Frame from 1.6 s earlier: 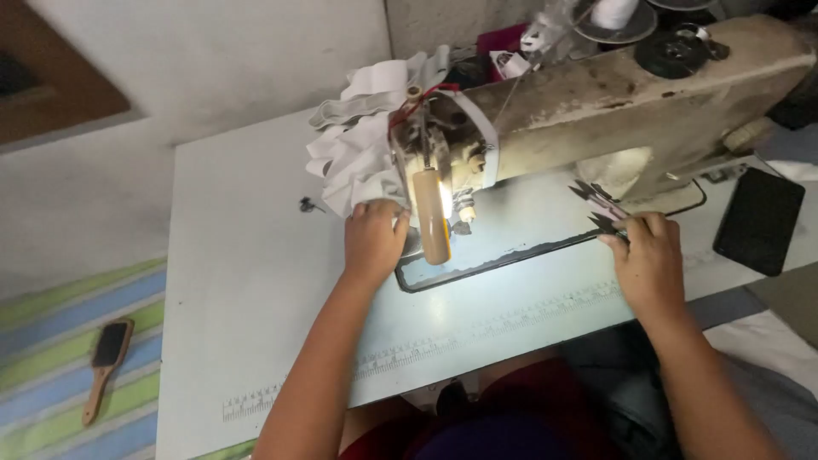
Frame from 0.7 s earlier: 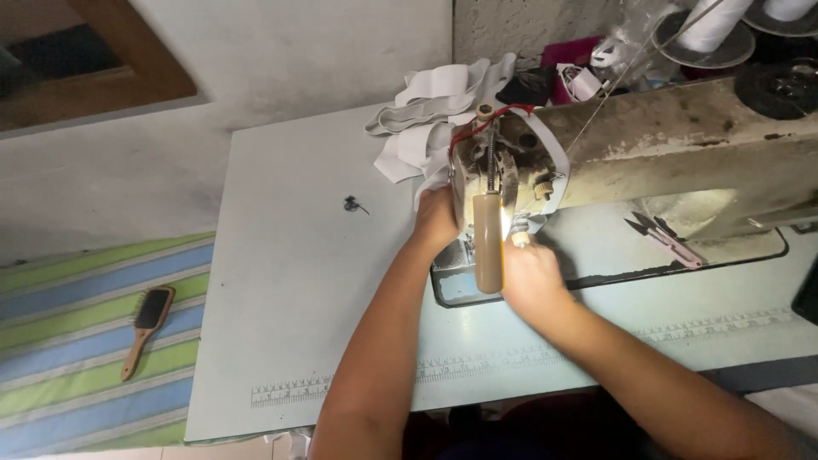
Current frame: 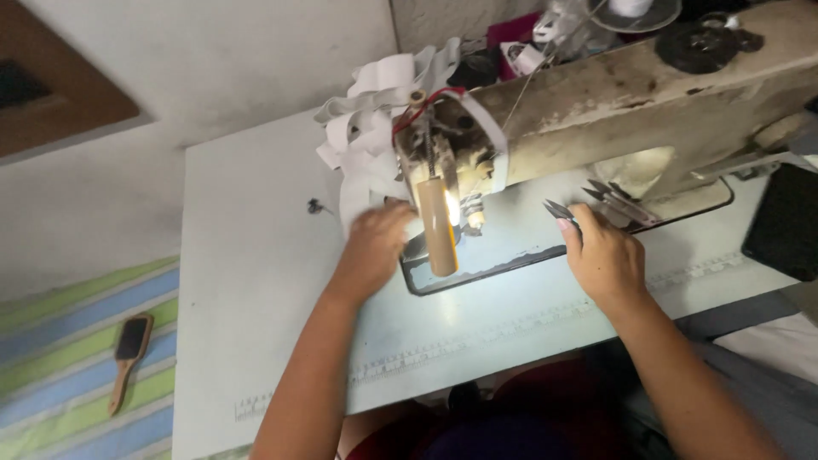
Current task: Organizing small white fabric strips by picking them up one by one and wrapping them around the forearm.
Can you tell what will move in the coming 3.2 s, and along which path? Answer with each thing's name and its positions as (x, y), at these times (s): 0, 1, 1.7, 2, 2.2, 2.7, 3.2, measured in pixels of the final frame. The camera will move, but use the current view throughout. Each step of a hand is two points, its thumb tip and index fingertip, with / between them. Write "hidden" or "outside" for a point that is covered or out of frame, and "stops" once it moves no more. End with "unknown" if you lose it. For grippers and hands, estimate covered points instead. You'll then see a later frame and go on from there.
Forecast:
blue thread snips: (562, 213) (446, 250) (533, 272) stops
pink thread snips: (620, 203) (620, 203) (618, 197) (622, 196) (589, 243) (387, 378) (392, 375)
chain of white fabric loops: (364, 160) (365, 192) (364, 252) (360, 281) (362, 264) (364, 276) (367, 273)
white fabric loop: hidden hidden (318, 324) (330, 370) (336, 386) (348, 406) (358, 407)
left hand: (403, 233)/(416, 215) (422, 242)/(400, 251) (413, 377)/(369, 339) (388, 376)/(383, 387) (351, 376)/(362, 371) (353, 385)/(370, 375) (367, 392)/(372, 370)
right hand: (561, 227)/(575, 213) (455, 266)/(472, 270) (611, 222)/(638, 212) (617, 215)/(639, 219) (594, 250)/(588, 238) (395, 377)/(401, 364) (401, 379)/(405, 372)

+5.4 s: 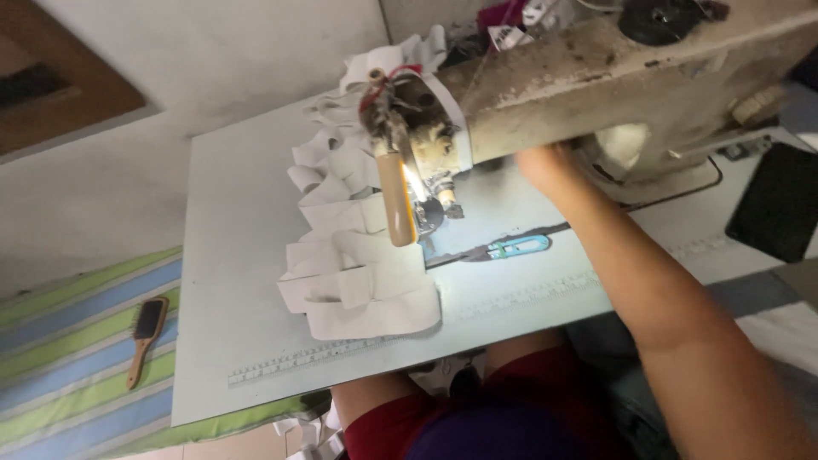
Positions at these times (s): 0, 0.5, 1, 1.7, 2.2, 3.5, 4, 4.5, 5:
blue thread snips: (509, 248) (509, 248) (493, 248) (402, 297) (406, 322) (391, 284) (398, 292) (401, 309) hidden
chain of white fabric loops: (351, 236) (351, 236) (351, 236) (343, 232) (348, 229) (333, 231) (328, 233) (323, 223) (323, 223)
white fabric loop: (377, 316) (377, 316) (377, 316) (370, 323) (381, 341) outside outside hidden hidden
white fabric loop: hidden hidden hidden (321, 294) (321, 294) (353, 313) (357, 319) (368, 313) (325, 430)
right hand: (505, 134)/(497, 124) (473, 138)/(472, 122) (491, 245)/(500, 246) (416, 288)/(421, 294) (403, 345)/(398, 322) (414, 274)/(400, 281) (431, 282)/(416, 288) (407, 334)/(413, 306) outside

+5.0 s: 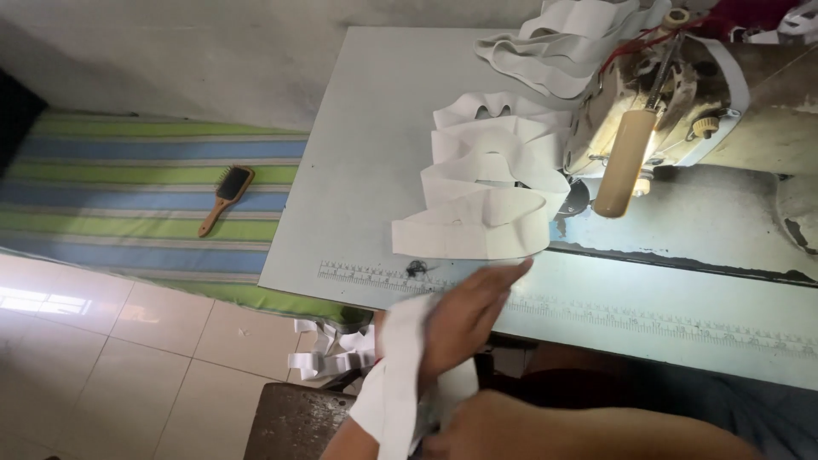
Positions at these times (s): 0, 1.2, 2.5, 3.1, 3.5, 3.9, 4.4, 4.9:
blue thread snips: hidden (508, 259) (515, 238) (490, 283) (500, 259) (508, 237) (495, 260) (491, 250)
chain of white fabric loops: (492, 172) (492, 196) (492, 188) (490, 189) (495, 189) (478, 205) hidden hidden
white fabric loop: (406, 364) (374, 412) hidden hidden hidden hidden hidden hidden
white fabric loop: (470, 227) (472, 266) (383, 397) hidden hidden hidden hidden hidden
white fabric loop: (492, 179) (492, 179) (477, 251) (465, 261) (412, 339) (425, 343) hidden hidden
white fabric loop: hidden (479, 182) (479, 182) (479, 182) (495, 201) (463, 239) (454, 271) (356, 340)
white fabric loop: (492, 109) (492, 109) (492, 109) (492, 109) (492, 109) (492, 109) (492, 109) (460, 195)
left hand: (503, 291)/(514, 254) (489, 279)/(478, 259) (493, 300)/(504, 272) (481, 360)/(501, 369) (508, 260)/(513, 222) (508, 304)/(513, 270) (442, 378)/(451, 404) (494, 232)/(504, 196)
right hand: (439, 455)/(447, 448) (523, 258)/(521, 258) (532, 240)/(541, 245) (488, 308)/(507, 296) (424, 431)/(425, 418) (525, 240)/(523, 239) (492, 283)/(508, 270) (400, 427)/(398, 416)

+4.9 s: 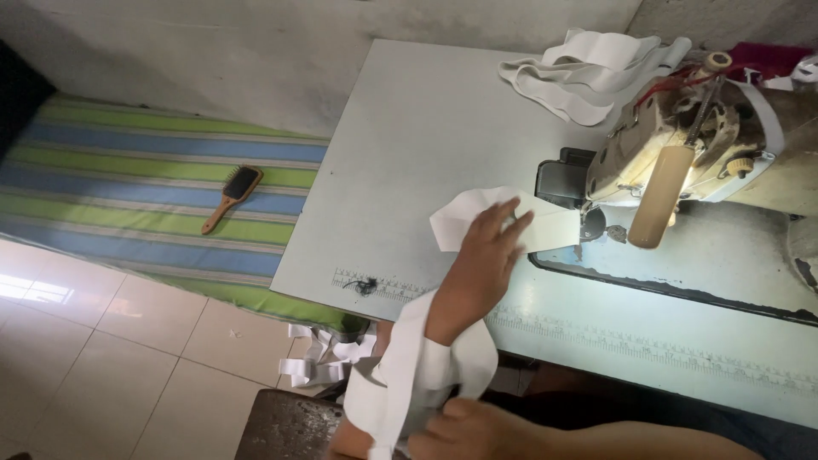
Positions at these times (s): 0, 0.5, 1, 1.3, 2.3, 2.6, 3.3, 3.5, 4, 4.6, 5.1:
blue thread snips: (508, 272) (503, 262) (506, 281) (514, 275) (666, 301) hidden hidden hidden hidden (786, 300) (786, 300)
white fabric loop: (498, 220) (478, 254) (491, 251) (488, 253) (297, 324) hidden hidden hidden hidden hidden hidden
white fabric strip: hidden hidden hidden hidden (568, 86) (568, 86) (568, 97) (602, 87) (537, 163) (563, 269) (559, 205)
left hand: (516, 255)/(527, 221) (516, 318)/(518, 304) (472, 373)/(479, 389) (479, 379)/(487, 384) (275, 91)/(205, 45) (452, 53)/(462, 48) (550, 120)/(560, 107) (536, 128)/(546, 112) (447, 146)/(466, 138) (465, 332)/(517, 335) (530, 234)/(551, 220)
right hand: (419, 451)/(415, 439) (530, 271)/(521, 267) (505, 300)/(515, 273) (507, 303)/(515, 264) (663, 335)/(657, 310) (693, 226)/(692, 219) (558, 130)/(571, 98) (640, 82)/(644, 84) (670, 219)/(672, 192) (617, 312)/(600, 310) (612, 249)/(612, 239)

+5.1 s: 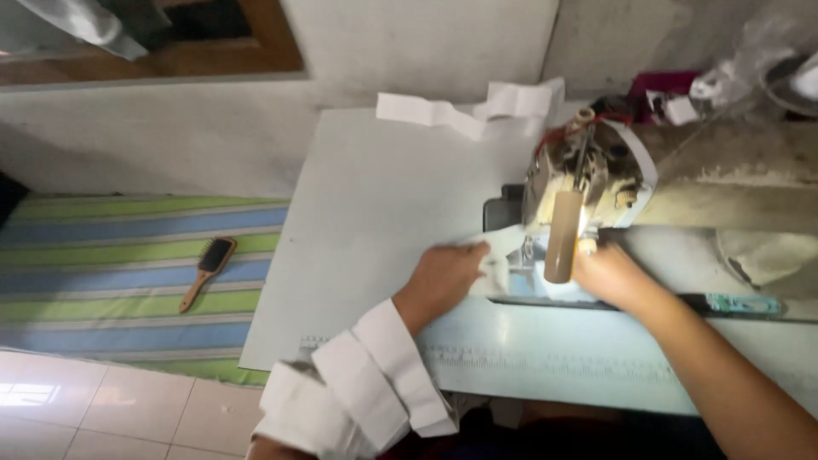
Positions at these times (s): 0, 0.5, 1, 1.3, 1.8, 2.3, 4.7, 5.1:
white fabric strip: (498, 245) (475, 239) (467, 229) (476, 227) (471, 241) (469, 241) (462, 213) (467, 205)
left hand: (482, 274)/(499, 257) (511, 292)/(500, 283) (510, 270)/(512, 260) (495, 281)/(514, 278) (517, 279)/(520, 271) (514, 279)/(521, 275) (502, 263)/(523, 253) (496, 231)/(513, 233)
right hand: (565, 275)/(564, 264) (542, 248)/(567, 257) (529, 266)/(529, 258) (528, 265)/(533, 260) (530, 259)/(538, 264) (536, 256)/(548, 268) outside (768, 303)/(757, 295)

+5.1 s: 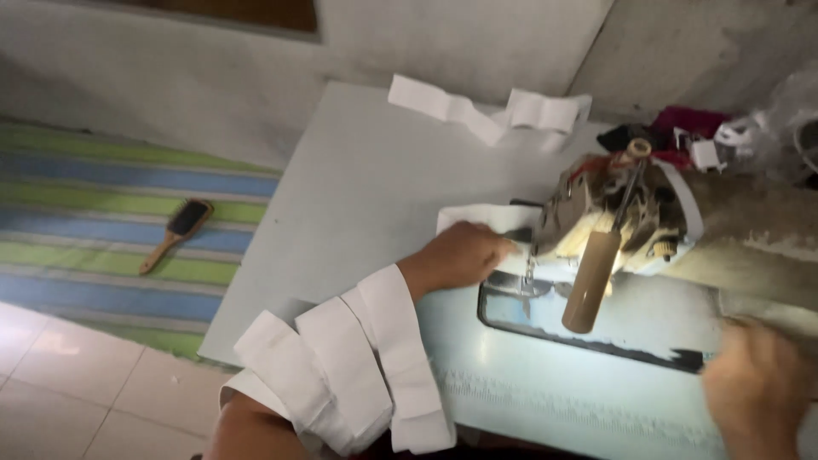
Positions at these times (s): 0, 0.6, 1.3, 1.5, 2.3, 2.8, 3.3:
white fabric strip: (476, 220) (496, 206) stops
white fabric strip: (454, 110) (507, 129) (483, 253) (489, 304) (501, 258) stops
left hand: (497, 248)/(514, 253) (461, 138)/(481, 125) (438, 292)/(459, 252) (417, 362)/(458, 365) (492, 300)/(513, 296) (493, 297)/(517, 293) (494, 299)/(521, 296)
right hand: (749, 361)/(740, 351) (541, 156)/(539, 132) (627, 313)/(634, 277) (632, 400)/(568, 362) (563, 295)/(574, 302) (542, 284)/(562, 292) (561, 282)/(581, 296)

